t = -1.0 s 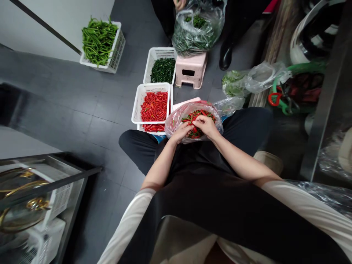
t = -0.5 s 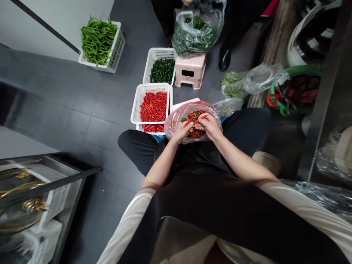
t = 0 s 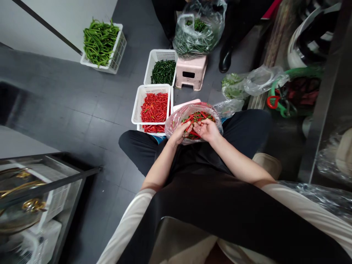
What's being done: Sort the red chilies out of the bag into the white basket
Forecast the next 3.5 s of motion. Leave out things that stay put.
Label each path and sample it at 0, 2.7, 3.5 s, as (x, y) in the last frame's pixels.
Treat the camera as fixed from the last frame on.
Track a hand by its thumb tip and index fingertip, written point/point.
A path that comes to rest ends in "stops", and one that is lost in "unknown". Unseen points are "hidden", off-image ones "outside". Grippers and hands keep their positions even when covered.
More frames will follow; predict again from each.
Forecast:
left hand: (192, 121)/(192, 125) (195, 131)/(193, 134) (195, 121)/(190, 126)
right hand: (198, 122)/(200, 122) (189, 129)/(194, 129) (193, 130)/(200, 131)

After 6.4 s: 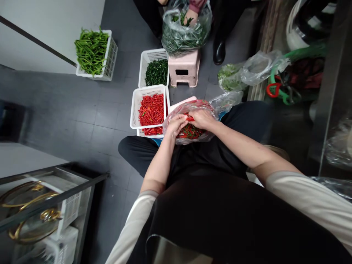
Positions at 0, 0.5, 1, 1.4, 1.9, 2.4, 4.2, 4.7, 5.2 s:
clear plastic bag of red chilies: (190, 122) (190, 122) (190, 122) (190, 122) (190, 122) (190, 122) (180, 124) (191, 120) (194, 113)
handful of red chilies: (191, 118) (195, 121) (212, 113) (217, 114) (202, 119) (202, 120) hidden hidden hidden
left hand: (186, 116)/(185, 115) (190, 117)/(185, 122) (194, 123)/(188, 125) (199, 125)/(195, 124) (190, 120)/(188, 123) (189, 121)/(189, 123) unknown
right hand: (188, 121)/(190, 119) (191, 123)/(193, 122) (202, 105)/(206, 109) (208, 112)/(211, 111) (192, 124)/(195, 124) (191, 125)/(195, 123) (175, 130)/(178, 130) unknown

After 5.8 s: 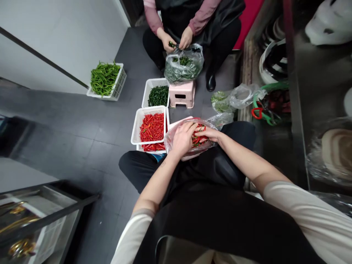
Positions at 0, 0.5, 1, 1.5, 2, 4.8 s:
handful of red chilies: (201, 134) (201, 134) (198, 132) (193, 132) hidden (197, 133)
left hand: (190, 135)/(196, 127) (185, 136)/(185, 134) (194, 136)/(194, 132) (191, 135)/(190, 134) unknown
right hand: (194, 135)/(191, 133) (198, 123)/(193, 127) (197, 121)/(191, 130) (192, 131)/(190, 132) unknown

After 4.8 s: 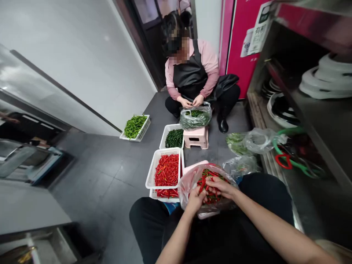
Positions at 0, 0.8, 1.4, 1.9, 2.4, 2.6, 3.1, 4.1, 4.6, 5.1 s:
handful of red chilies: (212, 184) (213, 187) (211, 188) (210, 187) (209, 186) (208, 185) (222, 162) (218, 196) (208, 181) (213, 183)
small bunch of red chilies: (202, 185) (204, 183) (204, 188) (201, 186) (199, 183) (198, 184) (198, 190) (206, 196) (201, 188) (195, 187)
left hand: (208, 189)/(207, 194) (209, 190)/(211, 192) (209, 193)/(212, 195) (206, 190)/(208, 191) (203, 186)/(203, 192) (202, 186)/(202, 193) (204, 190)/(204, 190) (214, 197)/(213, 199) (209, 193)/(209, 186) (202, 190)/(201, 189)
right hand: (204, 181)/(208, 185) (206, 180)/(209, 188) (204, 180)/(208, 189) (204, 183)/(206, 188) (203, 182)/(204, 185) (203, 185)/(203, 186) (212, 154)/(214, 160) (214, 184)/(210, 189) (211, 174)/(210, 178) (215, 178)/(212, 176)

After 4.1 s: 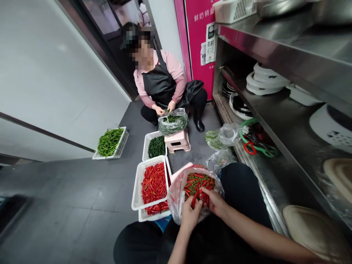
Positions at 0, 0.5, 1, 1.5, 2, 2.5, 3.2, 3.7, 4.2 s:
handful of red chilies: (205, 197) (194, 184) (199, 184) (200, 186) (200, 191) (204, 186) (206, 185) (208, 181) (237, 22)
small bunch of red chilies: (194, 200) (188, 193) (182, 194) (183, 185) (184, 188) (189, 190) (194, 196) (197, 188) (200, 178)
left hand: (201, 198)/(201, 200) (197, 196)/(195, 189) (189, 195)/(189, 194) (191, 191)/(190, 191) (192, 192)/(191, 199) (196, 192)/(195, 197) (202, 194)/(200, 199) (202, 189)/(201, 196) (207, 177)/(206, 179)
right hand: (200, 186)/(197, 191) (195, 176)/(195, 181) (199, 179)/(197, 178) (194, 192)/(194, 191) (192, 196)/(197, 197) (194, 194)/(198, 195) (197, 184)/(200, 188) (199, 177)/(203, 183) (195, 154)/(195, 155)

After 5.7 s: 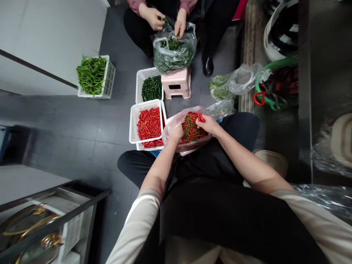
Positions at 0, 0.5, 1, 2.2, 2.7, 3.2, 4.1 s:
handful of red chilies: (201, 118) (233, 60) (199, 133) (201, 136) (146, 126) hidden hidden
right hand: (195, 122)/(196, 123) (209, 87)/(212, 89) (191, 133)/(193, 135) (196, 130)/(199, 136) (138, 122)/(141, 123) (166, 137)/(169, 137) (191, 128)/(192, 125)

